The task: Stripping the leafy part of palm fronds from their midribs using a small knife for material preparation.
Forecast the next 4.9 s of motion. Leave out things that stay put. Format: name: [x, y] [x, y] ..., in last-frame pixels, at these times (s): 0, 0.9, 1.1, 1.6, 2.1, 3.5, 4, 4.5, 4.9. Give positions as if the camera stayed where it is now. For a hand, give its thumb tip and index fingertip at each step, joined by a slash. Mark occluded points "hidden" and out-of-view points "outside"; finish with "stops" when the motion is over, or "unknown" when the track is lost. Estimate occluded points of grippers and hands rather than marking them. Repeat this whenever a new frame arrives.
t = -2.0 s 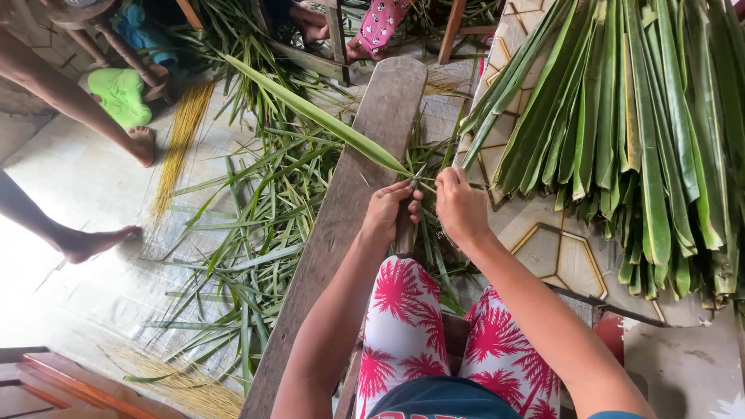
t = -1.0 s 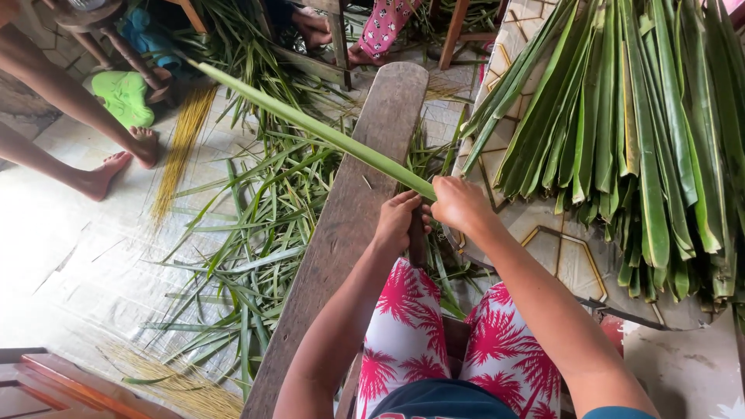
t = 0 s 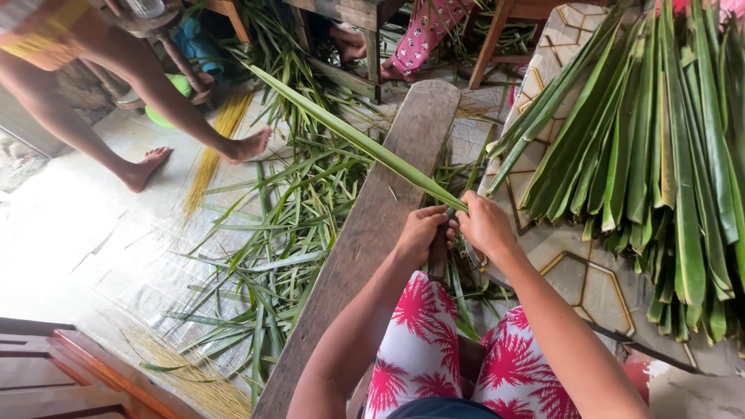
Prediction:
small knife with dark wooden handle: [440, 247] [440, 251] [436, 249] [426, 246] [415, 238] [294, 214] [289, 215] [279, 215] [302, 207]
palm leaflet with thin midrib: [361, 140] [363, 146] [364, 148] [366, 143] [369, 129] [502, 219] [507, 228] [362, 143] [333, 151]
left hand: [447, 215]/[448, 207] [445, 218]/[447, 212] [443, 216]/[443, 211] [437, 213]/[437, 207] [430, 204]/[431, 198] [284, 190]/[281, 184] [273, 203]/[269, 195] [259, 189]/[256, 191] [300, 170]/[300, 178]
right hand: [457, 214]/[463, 209] [459, 218]/[459, 211] [456, 216]/[457, 212] [453, 215]/[454, 211] [444, 211]/[447, 210] unknown

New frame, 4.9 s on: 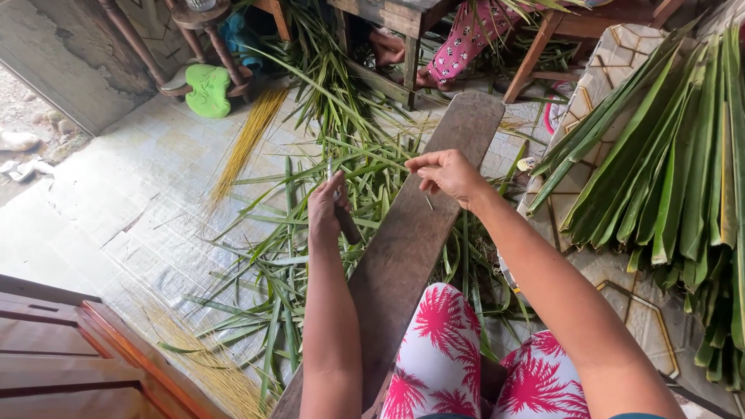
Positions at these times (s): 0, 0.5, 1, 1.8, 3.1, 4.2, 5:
small knife with dark wooden handle: [340, 209] [350, 206] [440, 225] [437, 210] [480, 236] [472, 231] [427, 217]
palm leaflet with thin midrib: [378, 157] [398, 201] [520, 280] [504, 250] [529, 260] [528, 254] [515, 245]
left hand: [342, 172]/[341, 181] [347, 169]/[351, 164] [470, 216]/[463, 217] [444, 176]/[444, 176] [502, 213]/[507, 204] [489, 209]/[492, 202] [442, 177]/[442, 171]
right hand: [420, 173]/[408, 163] [481, 255]/[470, 255] [557, 319]/[543, 299] [496, 245]/[486, 239] [517, 222]/[508, 226] [514, 227]/[509, 232] [505, 243]/[503, 246]

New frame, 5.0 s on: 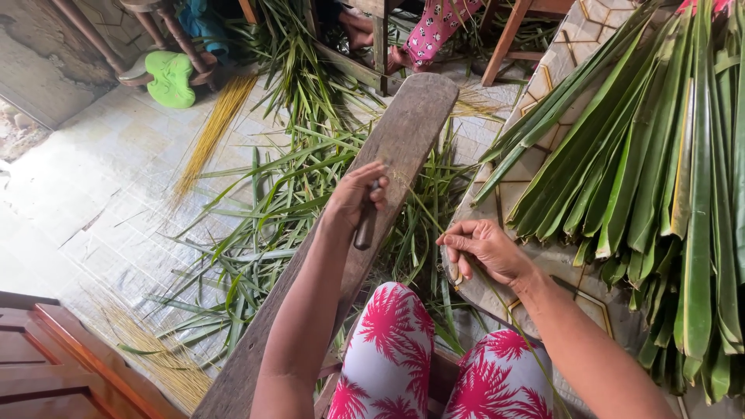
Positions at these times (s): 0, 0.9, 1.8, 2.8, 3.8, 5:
small knife with dark wooden handle: [369, 213] [428, 241] [393, 214] [407, 219] [368, 211] [385, 215]
palm leaflet with thin midrib: [454, 242] [475, 245] [459, 236] [469, 232] [458, 234] [474, 226]
left hand: [383, 169]/[384, 162] [454, 212]/[458, 204] [407, 186]/[409, 181] [428, 197]/[435, 187] [385, 168]/[387, 162] [411, 185]/[410, 184]
right hand: [444, 241]/[443, 244] [459, 214]/[456, 223] [453, 229]/[447, 226] [460, 211]/[453, 216] [449, 226]/[446, 229] [466, 209]/[460, 211]

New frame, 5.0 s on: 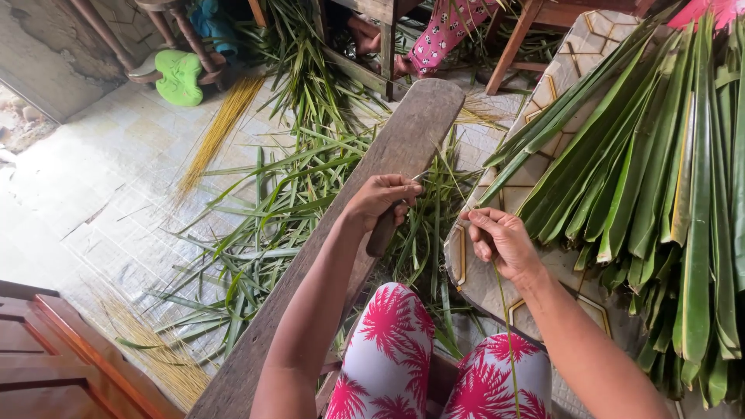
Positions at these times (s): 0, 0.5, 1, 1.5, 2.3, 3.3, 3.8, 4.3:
small knife with dark wooden handle: [390, 216] [406, 226] [413, 231] [419, 230] [422, 232] [415, 229] [377, 205] [430, 239]
palm leaflet with thin midrib: [478, 230] [479, 236] [479, 234] [470, 228] [476, 225] [471, 226] [458, 237] [467, 219]
left hand: [417, 188]/[416, 186] [432, 193]/[443, 176] [436, 198]/[446, 188] [442, 208]/[451, 201] [449, 209]/[460, 202] [439, 207]/[449, 200] [385, 165]/[385, 157] [455, 218]/[461, 211]
right hand: [471, 213]/[465, 215] [468, 213]/[463, 217] [473, 212]/[466, 214] [462, 219]/[459, 223] [469, 218]/[466, 218] [466, 220]/[463, 223] [452, 235]/[450, 235] [464, 222]/[461, 223]

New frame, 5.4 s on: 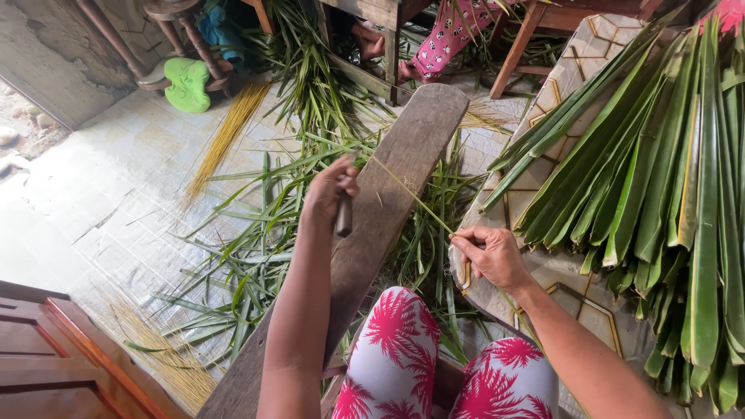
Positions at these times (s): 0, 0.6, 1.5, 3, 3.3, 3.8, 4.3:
small knife with dark wooden handle: [345, 204] [425, 239] [435, 243] [341, 199] [414, 226] [398, 220] [407, 226]
palm leaflet with thin midrib: [456, 236] [465, 223] [469, 218] [457, 231] [466, 216] [461, 225] [466, 216]
left hand: [350, 164]/[350, 157] [450, 217]/[455, 212] [460, 218]/[466, 211] [338, 158]/[338, 151] [438, 206]/[445, 197] [413, 184]/[417, 174] [429, 196]/[435, 185]
right hand: [454, 241]/[452, 235] [464, 226]/[462, 223] [473, 217]/[468, 224] [459, 232]/[453, 234] [469, 220]/[466, 222] [462, 230]/[459, 230] [468, 220]/[463, 223]

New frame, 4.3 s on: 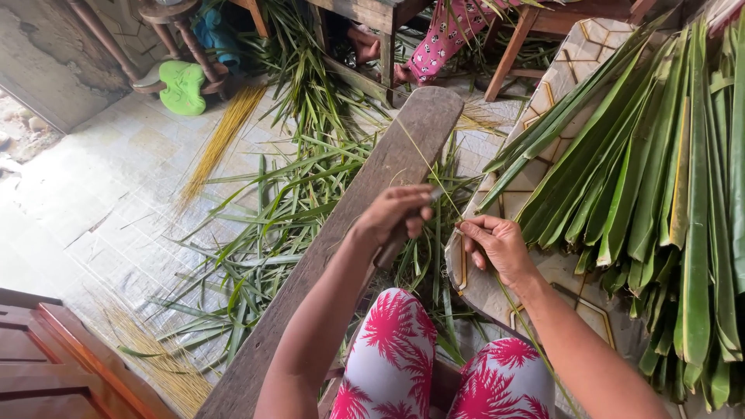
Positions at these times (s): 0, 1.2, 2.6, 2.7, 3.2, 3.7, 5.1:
small knife with dark wooden handle: [403, 228] [428, 243] [390, 222] [378, 218] [363, 215] [425, 246] [434, 251]
palm leaflet with thin midrib: [461, 218] [464, 218] [455, 232] [453, 234] [458, 226] [458, 219] [462, 219]
left hand: [425, 198]/[430, 187] [454, 221]/[460, 214] [406, 191]/[409, 185] [392, 184]/[396, 179] [372, 170]/[373, 164] [450, 217]/[454, 215] [457, 222]/[459, 218]
right hand: [463, 222]/[458, 225] [463, 225]/[464, 226] [452, 239]/[450, 234] [452, 240]/[450, 234] [458, 233]/[457, 230] stops

